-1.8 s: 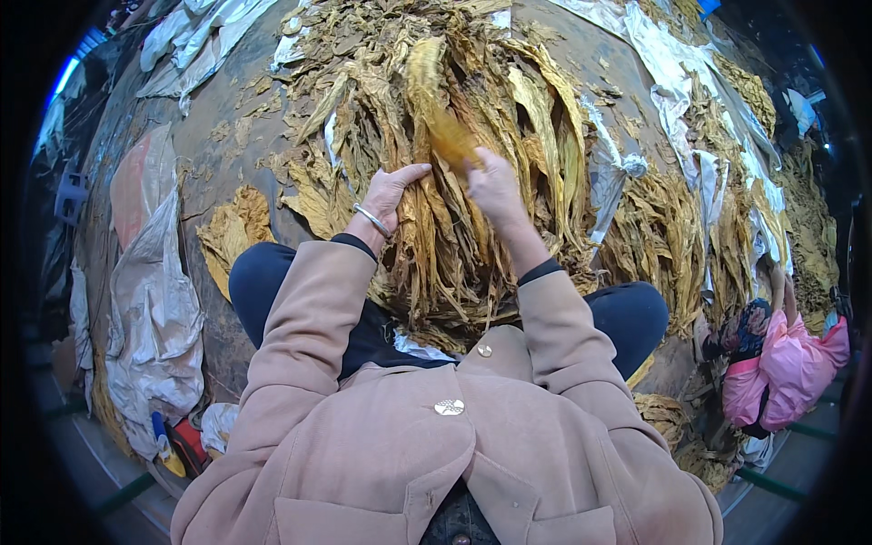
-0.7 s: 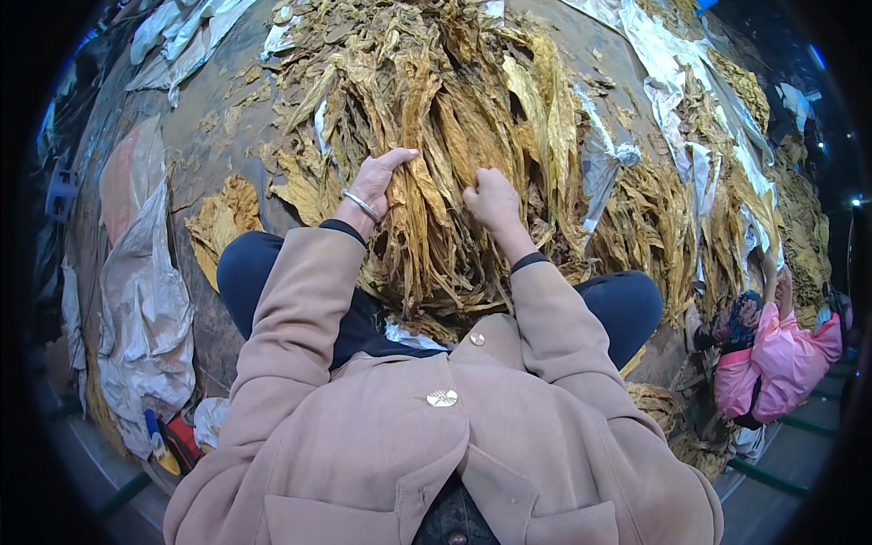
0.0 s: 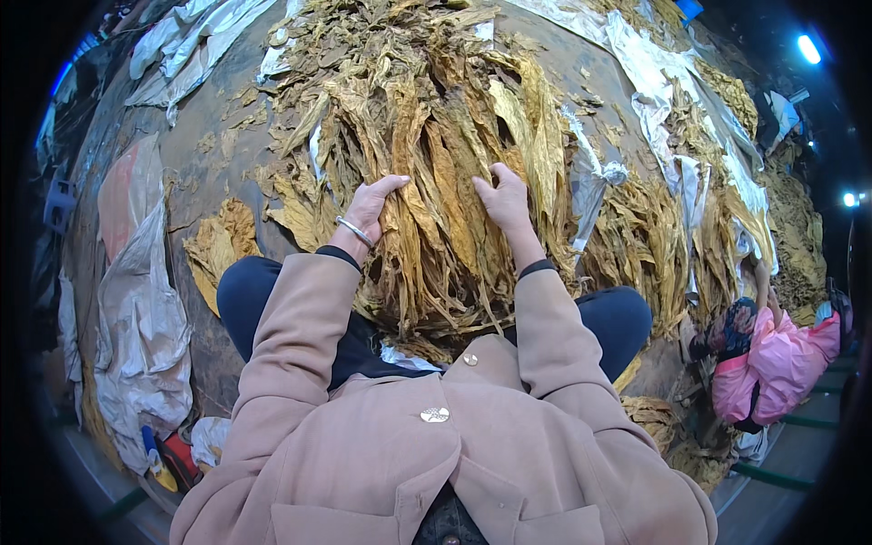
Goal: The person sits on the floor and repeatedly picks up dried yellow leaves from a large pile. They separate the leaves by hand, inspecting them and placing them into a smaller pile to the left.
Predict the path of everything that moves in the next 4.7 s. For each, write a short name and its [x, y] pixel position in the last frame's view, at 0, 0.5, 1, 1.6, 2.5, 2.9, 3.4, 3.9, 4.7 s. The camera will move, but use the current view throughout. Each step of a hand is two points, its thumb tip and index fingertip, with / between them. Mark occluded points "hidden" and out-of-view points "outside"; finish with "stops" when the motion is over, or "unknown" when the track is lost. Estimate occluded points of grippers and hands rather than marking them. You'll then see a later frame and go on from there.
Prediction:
crumpled yellow-brown leaf: [471, 157] [466, 159] [461, 154] [461, 129] [483, 126] [480, 140] [476, 131] [447, 128] [460, 158]
right hand: [479, 178]/[490, 175] [434, 208]/[428, 187] [469, 200]/[478, 184] [486, 197]/[482, 183] [490, 189]/[496, 180] [473, 196]/[489, 197] [474, 189]/[472, 192] [456, 203]/[451, 157] [480, 175]/[473, 178]

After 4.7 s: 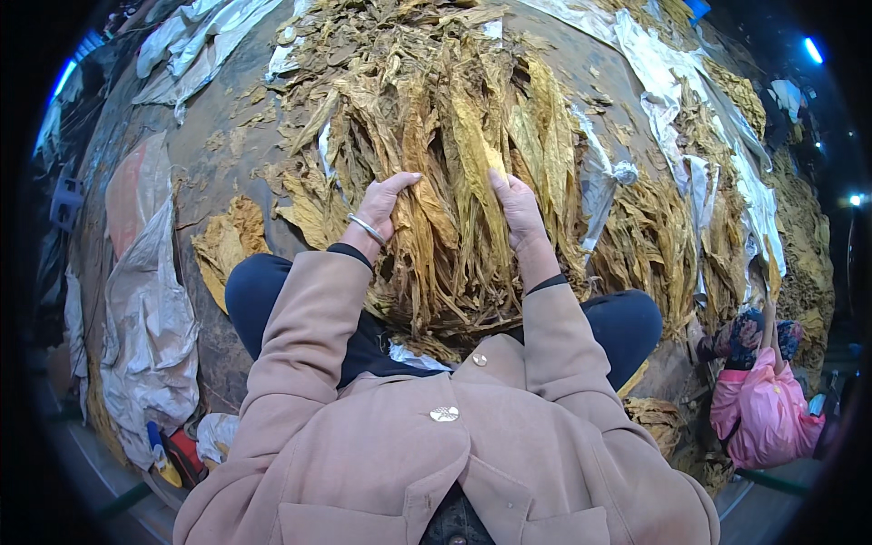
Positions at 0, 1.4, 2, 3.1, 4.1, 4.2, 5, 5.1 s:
crumpled yellow-brown leaf: [474, 157] [482, 151] [481, 152] [471, 176] hidden hidden hidden hidden
left hand: [415, 175]/[418, 176] [418, 173]/[422, 174] [424, 175]/[428, 175] [430, 177]/[434, 178] [427, 179]/[432, 180] [428, 181]/[433, 183] [430, 187]/[434, 182] [433, 186]/[436, 182]
right hand: [493, 174]/[486, 177] [477, 194]/[493, 173] [485, 188]/[488, 163] [489, 191]/[479, 158] [448, 167]/[440, 153] [456, 148]/[452, 141] [453, 53]/[463, 75] [447, 71]/[455, 94]

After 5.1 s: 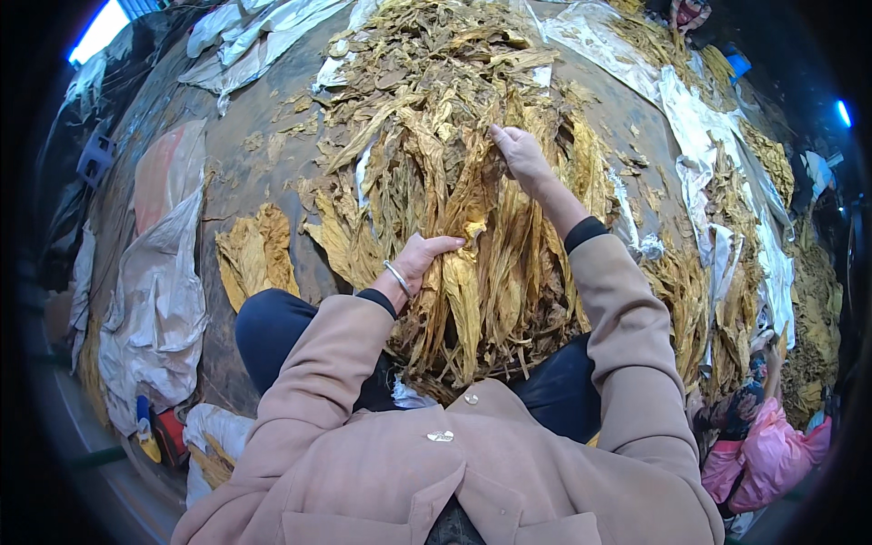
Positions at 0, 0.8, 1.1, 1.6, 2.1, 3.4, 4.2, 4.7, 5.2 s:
thick bunch of orange-brown dried leaves: [451, 259] [402, 241] [387, 241] [275, 221] [141, 277] [241, 490] [241, 478] hidden hidden
left hand: [463, 242]/[466, 237] [390, 233]/[415, 230] [364, 274]/[407, 253] [194, 251]/[239, 213] [88, 318]/[92, 294] [249, 516]/[244, 524] [236, 499]/[229, 515] [119, 294]/[96, 292] [433, 197]/[417, 147]
right hand: [493, 126]/[497, 150] [538, 142]/[527, 137] [459, 191]/[459, 168] [473, 197]/[478, 168] [463, 199]/[458, 182] [482, 171]/[473, 163] [495, 197]/[480, 182] [510, 213]/[517, 213] [489, 255]/[507, 237]

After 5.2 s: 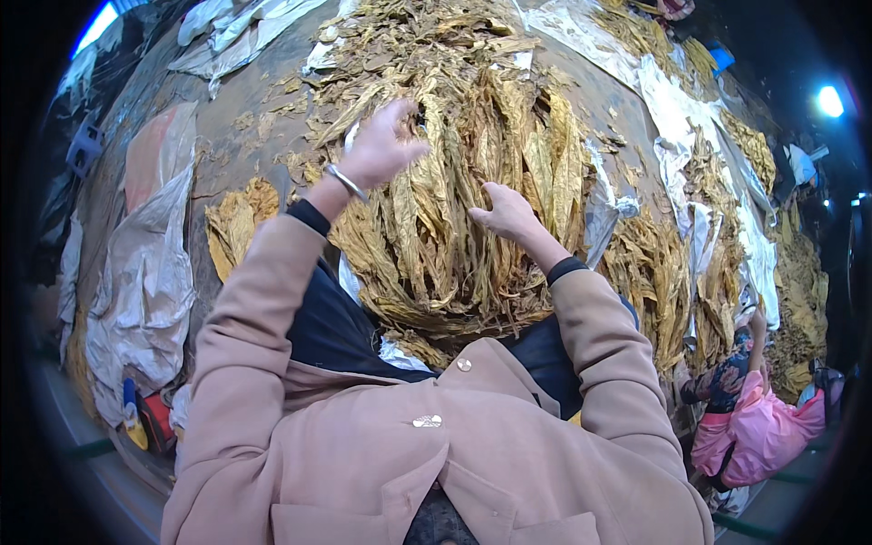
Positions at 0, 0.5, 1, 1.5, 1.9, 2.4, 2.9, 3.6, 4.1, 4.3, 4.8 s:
slim bunch of yellow dried leaves: [431, 170] [463, 162] [484, 157] [485, 145] [492, 162] [487, 187] [450, 165] [425, 160] [454, 170] [450, 166] [446, 167]
left hand: [423, 145]/[408, 104] [458, 157]/[456, 156] [483, 150]/[477, 148] [487, 138]/[474, 129] [498, 159]/[504, 160] [497, 145]/[499, 166] [428, 94]/[446, 109] [411, 134]/[426, 140] [453, 138]/[458, 156] [453, 149]/[471, 157] [457, 147]/[462, 159]
right hand: [473, 210]/[490, 194] [475, 209]/[483, 209] [477, 183]/[493, 179] [479, 184]/[496, 185] [521, 121]/[520, 121] [522, 129]/[526, 149] [456, 246]/[467, 227] [463, 195]/[485, 188] [476, 170]/[478, 154] [465, 181]/[470, 161] [504, 181]/[524, 179]

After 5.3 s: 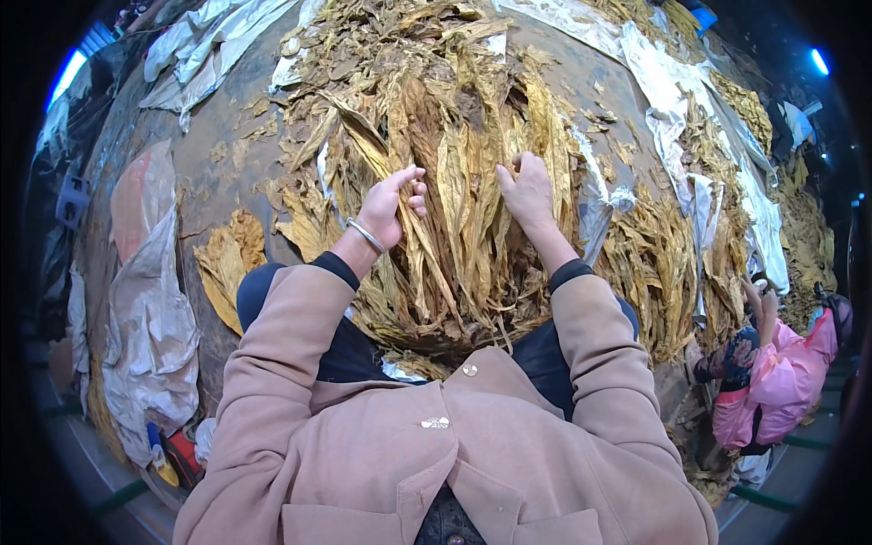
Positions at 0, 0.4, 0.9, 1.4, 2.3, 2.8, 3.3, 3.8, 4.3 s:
slim bunch of yellow dried leaves: [405, 202] [414, 209] [413, 206] [427, 208] [422, 191] [413, 181] [432, 174] [401, 165] [491, 183]
left hand: [413, 168]/[425, 172] [416, 172]/[427, 179] [421, 176]/[431, 184] [431, 170]/[449, 177] [416, 142]/[431, 146] [393, 126]/[419, 136] [451, 160]/[463, 171] [417, 143]/[420, 154] [434, 163]/[462, 163]
right hand: [501, 169]/[519, 167] [500, 170]/[516, 167] [451, 204]/[477, 194] [460, 179]/[465, 184] [451, 222]/[454, 235] [452, 233]/[468, 235] [450, 215]/[464, 201] [455, 230]/[458, 208] [531, 219]/[517, 189]

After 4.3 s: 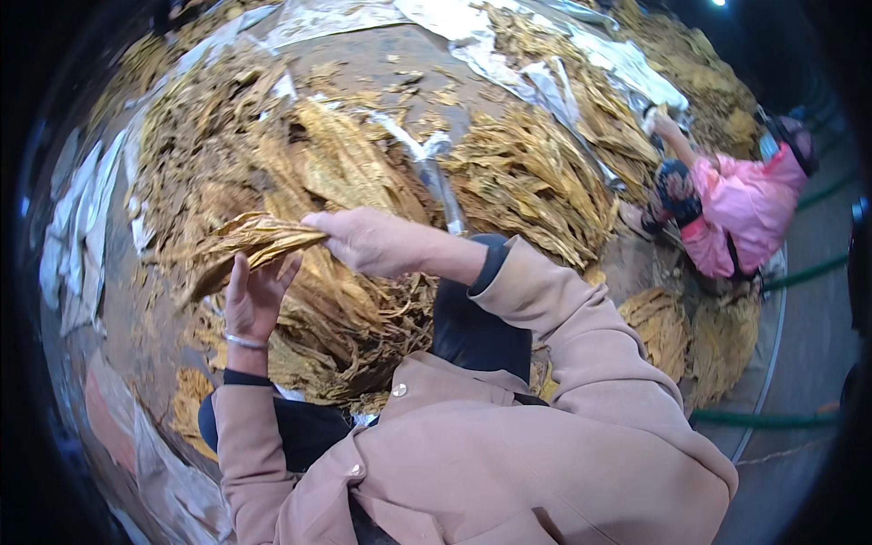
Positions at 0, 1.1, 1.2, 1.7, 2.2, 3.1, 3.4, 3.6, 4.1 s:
slim bunch of yellow dried leaves: [279, 237] [558, 173] [558, 173] hidden hidden hidden hidden hidden hidden
broad yellow leaf with brown patch: hidden hidden hidden [298, 224] [298, 224] [272, 226] [286, 223] [293, 235] [293, 228]
left hand: [237, 253]/[261, 234] [234, 251]/[250, 232] [228, 247]/[246, 228] [219, 245]/[225, 245] [233, 238]/[239, 236] [242, 237]/[248, 230] [248, 232]/[264, 222] [247, 234]/[263, 222] [247, 236]/[256, 229]
right hand: [331, 240]/[308, 223] [575, 223]/[569, 219] [572, 208]/[569, 208] [327, 213]/[330, 206] [317, 212]/[317, 195] [304, 227]/[296, 221] [298, 220]/[287, 213] [292, 215]/[283, 214] [300, 199]/[289, 198]

